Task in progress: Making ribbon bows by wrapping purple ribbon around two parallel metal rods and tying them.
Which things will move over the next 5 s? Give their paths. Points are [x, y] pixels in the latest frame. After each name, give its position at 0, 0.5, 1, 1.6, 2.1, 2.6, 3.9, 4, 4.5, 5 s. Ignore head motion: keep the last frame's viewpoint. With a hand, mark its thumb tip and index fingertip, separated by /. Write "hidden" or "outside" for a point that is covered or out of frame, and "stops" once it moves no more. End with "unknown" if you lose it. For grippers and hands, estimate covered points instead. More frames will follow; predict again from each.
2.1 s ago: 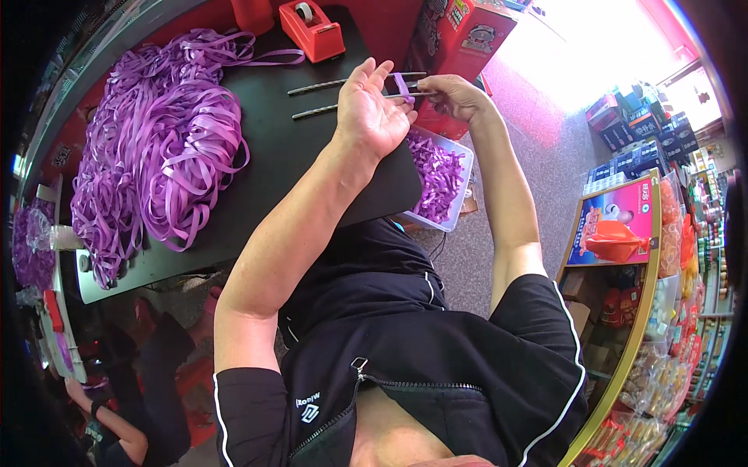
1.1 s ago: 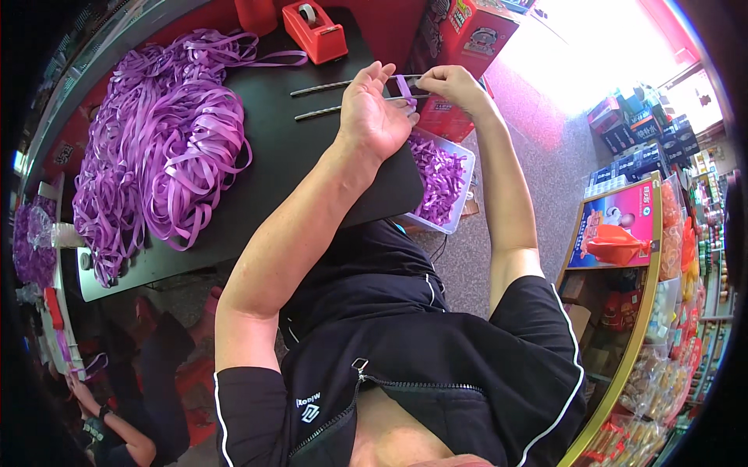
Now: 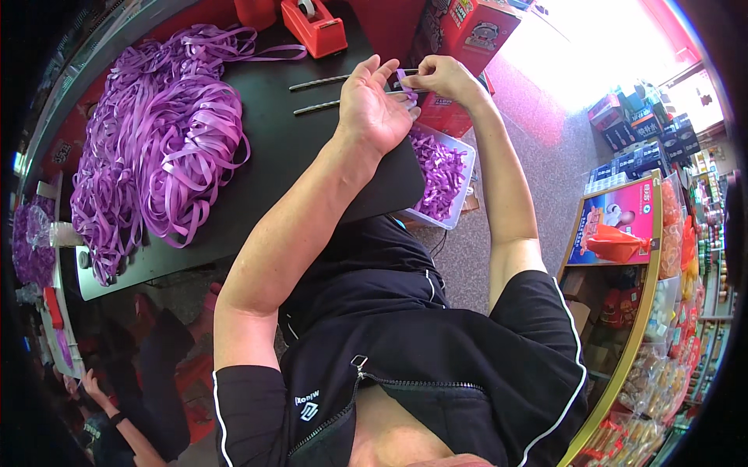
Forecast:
right hand: [404, 82]/[424, 82] [409, 83]/[424, 68] [409, 86]/[403, 84] [407, 83]/[408, 81] [453, 67]/[432, 77] [412, 79]/[404, 75] [414, 88]/[403, 92] [402, 92]/[390, 96] [398, 82]/[384, 85] [429, 72]/[430, 75]

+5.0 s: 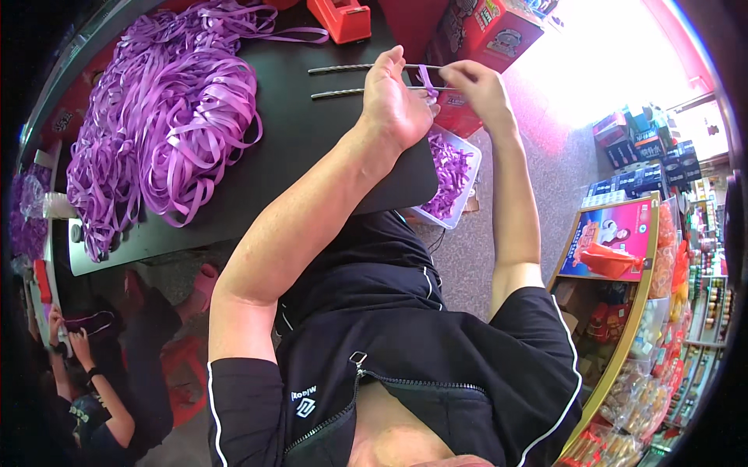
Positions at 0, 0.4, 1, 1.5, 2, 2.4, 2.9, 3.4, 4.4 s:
left hand: [399, 46]/[409, 59] [399, 47]/[410, 54] [392, 45]/[406, 57] [395, 43]/[409, 59] [394, 44]/[408, 60] [424, 54]/[424, 67] [371, 104]/[358, 64] unknown
right hand: [449, 71]/[449, 74] [424, 80]/[435, 75] [433, 76]/[437, 79] [445, 76]/[446, 78] [426, 75]/[422, 82] [447, 60]/[435, 71] [416, 65]/[409, 63] [439, 67]/[430, 84] [428, 61]/[419, 61]

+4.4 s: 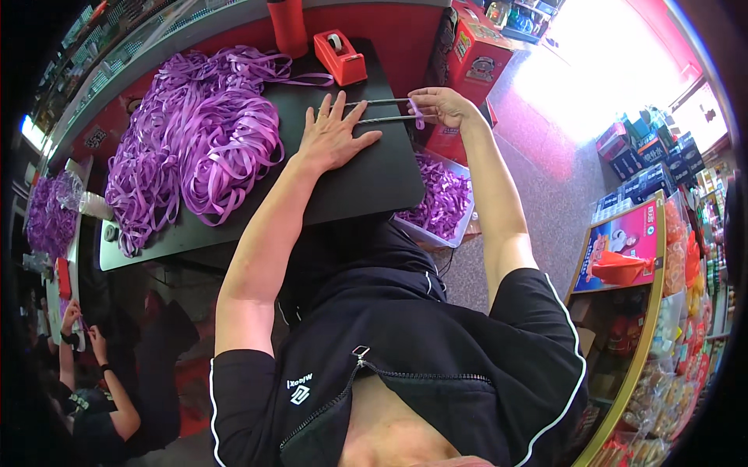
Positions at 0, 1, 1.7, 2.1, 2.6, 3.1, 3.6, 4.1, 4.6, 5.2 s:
purple ribbon: hidden hidden hidden hidden hidden [297, 273] [376, 272] [463, 113] [425, 110] [417, 118]
right hand: [416, 95]/[410, 95] [445, 197]/[443, 194] [413, 111]/[406, 104] [246, 107]/[242, 101] [237, 121]/[235, 114] [311, 268]/[304, 262] [468, 290]/[450, 291] [472, 103]/[468, 98] [433, 116]/[436, 114] [425, 116]/[423, 114]

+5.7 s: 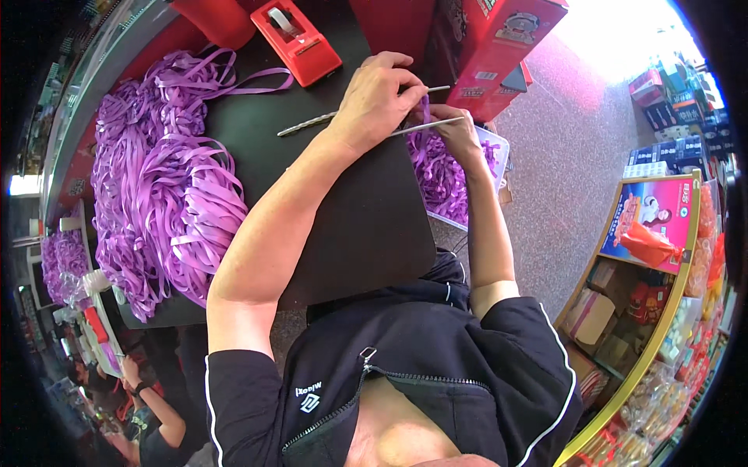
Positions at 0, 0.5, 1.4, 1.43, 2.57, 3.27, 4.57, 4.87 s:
purple ribbon: [425, 111] [422, 130] [421, 127] [421, 127] [413, 131] [410, 131] [439, 192] [450, 201]
left hand: [422, 92]/[415, 86] [418, 91]/[413, 82] [417, 90]/[410, 81] [417, 90]/[410, 80] [422, 91]/[415, 81] [424, 90]/[417, 82] [404, 82]/[400, 74] [414, 80]/[405, 74]
right hand: [422, 119]/[420, 111] [425, 165]/[423, 165] [428, 155]/[423, 151] [427, 153]/[423, 150] [411, 155]/[404, 150] [408, 165]/[410, 162] [458, 291]/[459, 286] [464, 302]/[467, 296]

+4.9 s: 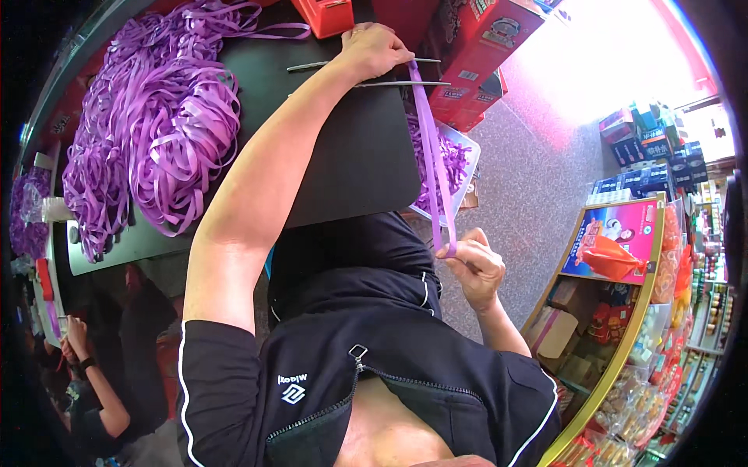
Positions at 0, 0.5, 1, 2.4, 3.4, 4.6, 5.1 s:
purple ribbon: [431, 158] [426, 158] [448, 83] [407, 105] [422, 118] [413, 71] [414, 83]
left hand: [410, 58]/[401, 55] [410, 57]/[404, 55] [414, 60]/[408, 58] [397, 67]/[403, 61] stops
right hand: [441, 262]/[446, 253] [435, 259]/[438, 256] [600, 129]/[580, 82] [430, 148]/[413, 142] [479, 177]/[449, 154] [434, 37]/[416, 27] [445, 91]/[427, 83]

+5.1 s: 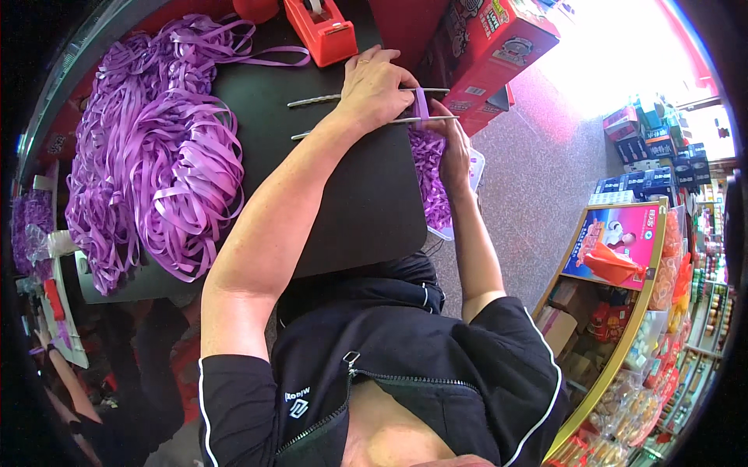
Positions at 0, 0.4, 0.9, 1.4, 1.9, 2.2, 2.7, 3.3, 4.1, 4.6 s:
piece of clear tape: hidden hidden hidden hidden hidden hidden hidden [330, 6] [347, 17] [344, 21]
left hand: [406, 93]/[412, 84] [406, 90]/[413, 81] [401, 81]/[405, 69] [436, 73]/[431, 93] [382, 59]/[406, 76] [386, 60]/[416, 69] [402, 62]/[447, 61] [393, 63]/[442, 69] [389, 62]/[427, 72] [393, 63]/[446, 70]
right hand: [454, 117]/[435, 105] [465, 142]/[438, 134] [451, 123]/[434, 121] [460, 110]/[440, 114] [438, 136]/[435, 126] [385, 8]/[374, 5] [336, 1]/[345, 6] [331, 2]/[337, 6] [359, 12]/[361, 20] [357, 23]/[360, 29]

